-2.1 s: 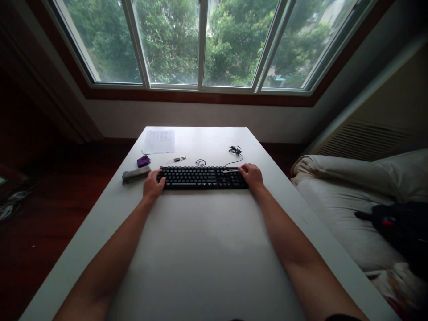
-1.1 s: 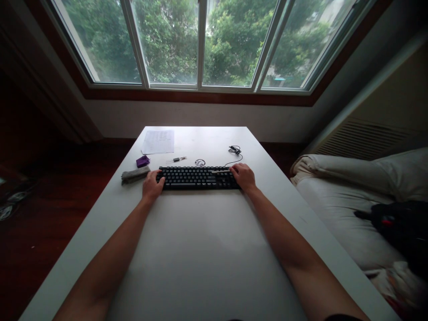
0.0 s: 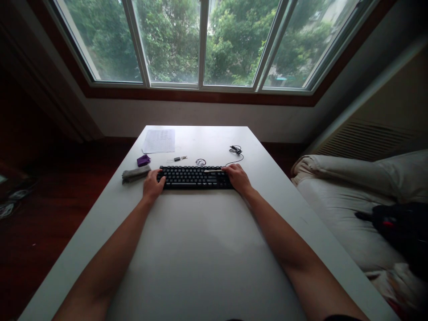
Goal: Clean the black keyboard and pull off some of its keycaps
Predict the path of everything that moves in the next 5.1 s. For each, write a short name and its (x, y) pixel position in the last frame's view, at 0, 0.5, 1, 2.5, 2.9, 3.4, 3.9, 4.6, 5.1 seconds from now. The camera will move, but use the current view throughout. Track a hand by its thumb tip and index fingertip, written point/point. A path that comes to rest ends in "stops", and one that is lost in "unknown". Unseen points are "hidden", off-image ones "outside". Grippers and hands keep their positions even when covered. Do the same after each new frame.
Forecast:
small cleaning brush: (217, 170) (213, 170) (211, 171) (209, 164) (206, 164) (191, 163) (191, 165) (174, 162) (182, 162)
left hand: (164, 177)/(163, 170) (164, 177)/(163, 170) (180, 188)/(181, 175) (177, 177)/(177, 170) (168, 173)/(167, 168) (168, 173)/(167, 169) (168, 174)/(167, 169) (167, 174)/(164, 164) (165, 173)/(163, 165)
right hand: (228, 172)/(221, 169) (225, 173)/(216, 168) (223, 173)/(216, 168) (215, 165)/(214, 166) (212, 165)/(211, 166) (197, 164)/(197, 165) (197, 165)/(197, 165) (179, 163)/(180, 164) (186, 164)/(187, 164)

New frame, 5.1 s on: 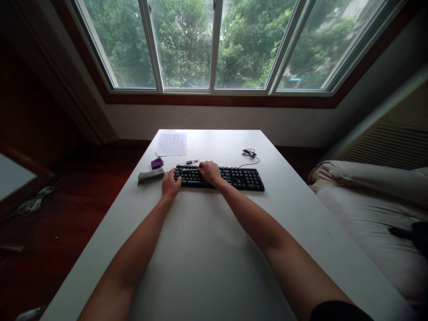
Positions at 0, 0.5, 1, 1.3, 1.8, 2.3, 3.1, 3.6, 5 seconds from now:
small cleaning brush: (195, 167) (219, 168) (253, 174) (263, 176) (247, 165) (198, 171) (191, 172) (196, 174) (207, 173)
right hand: (199, 168)/(200, 169) (224, 169)/(225, 169) (258, 174)/(258, 175) (268, 177)/(269, 178) (253, 168)/(253, 169) (207, 174)/(202, 172) (200, 173)/(194, 172) (205, 175)/(199, 173) (218, 175)/(209, 172)

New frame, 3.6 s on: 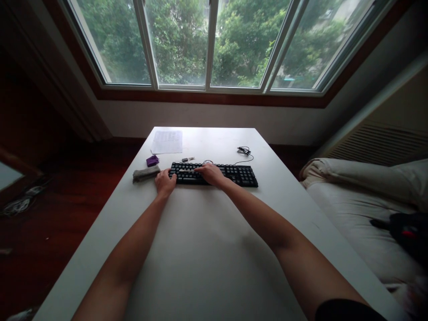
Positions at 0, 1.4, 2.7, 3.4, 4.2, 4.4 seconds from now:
small cleaning brush: (191, 171) (202, 170) (213, 171) (223, 171) (236, 171) (233, 172)
right hand: (201, 171)/(195, 170) (213, 171)/(205, 169) (225, 172)/(216, 169) (235, 173)/(229, 168) (249, 174)/(242, 169) (246, 175)/(238, 171)

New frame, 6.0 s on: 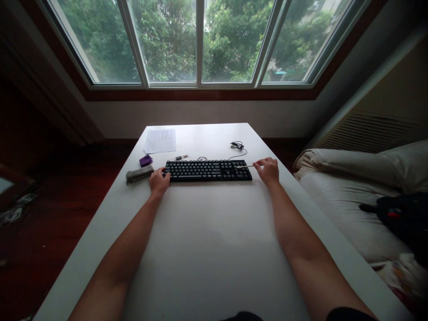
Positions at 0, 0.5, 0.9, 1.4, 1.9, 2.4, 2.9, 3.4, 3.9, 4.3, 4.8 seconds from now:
small cleaning brush: (248, 166) (251, 167) (247, 166) (260, 171) (260, 171) (244, 170) (253, 170) (239, 172) (241, 167) (231, 169) (232, 170)
right hand: (254, 163)/(255, 165) (257, 163)/(258, 165) (255, 163)/(256, 166) (271, 164)/(270, 168) (270, 165)/(270, 168) (249, 162)/(254, 169) (261, 165)/(263, 169) (243, 164)/(248, 170) (246, 162)/(250, 170) (236, 167)/(241, 170) (237, 171)/(237, 170)

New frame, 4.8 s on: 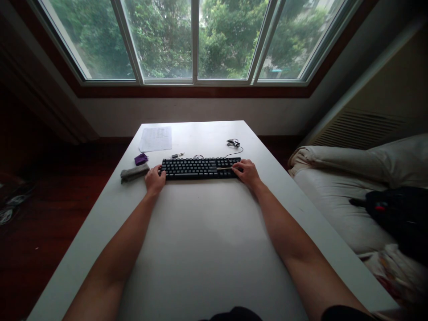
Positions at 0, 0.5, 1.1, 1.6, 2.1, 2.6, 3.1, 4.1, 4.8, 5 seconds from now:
small cleaning brush: (228, 168) (225, 169) (222, 168) (223, 167) (221, 167) (219, 168) (216, 169) (212, 170) stops
right hand: (233, 168)/(233, 168) (231, 168)/(229, 168) (230, 169)/(227, 167) (230, 168)/(226, 167) (229, 169)/(226, 167) (227, 169)/(223, 167) (226, 169)/(221, 168) (221, 170)/(217, 170) (218, 172)/(213, 170) (218, 171)/(212, 168)

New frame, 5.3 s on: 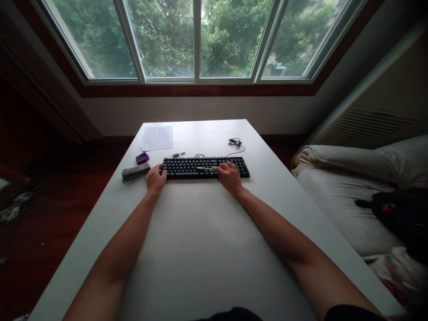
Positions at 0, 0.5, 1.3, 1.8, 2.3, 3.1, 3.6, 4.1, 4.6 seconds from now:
small cleaning brush: (209, 169) (209, 166) (203, 170) (205, 167) (198, 167) (196, 167) (194, 167) (190, 169) (183, 168)
right hand: (219, 171)/(212, 167) (217, 170)/(210, 167) (212, 172)/(206, 169) (213, 170)/(208, 168) (207, 167)/(204, 167) (204, 168)/(201, 168) (200, 169)/(197, 169) (198, 170)/(195, 170) (192, 168)/(189, 168)

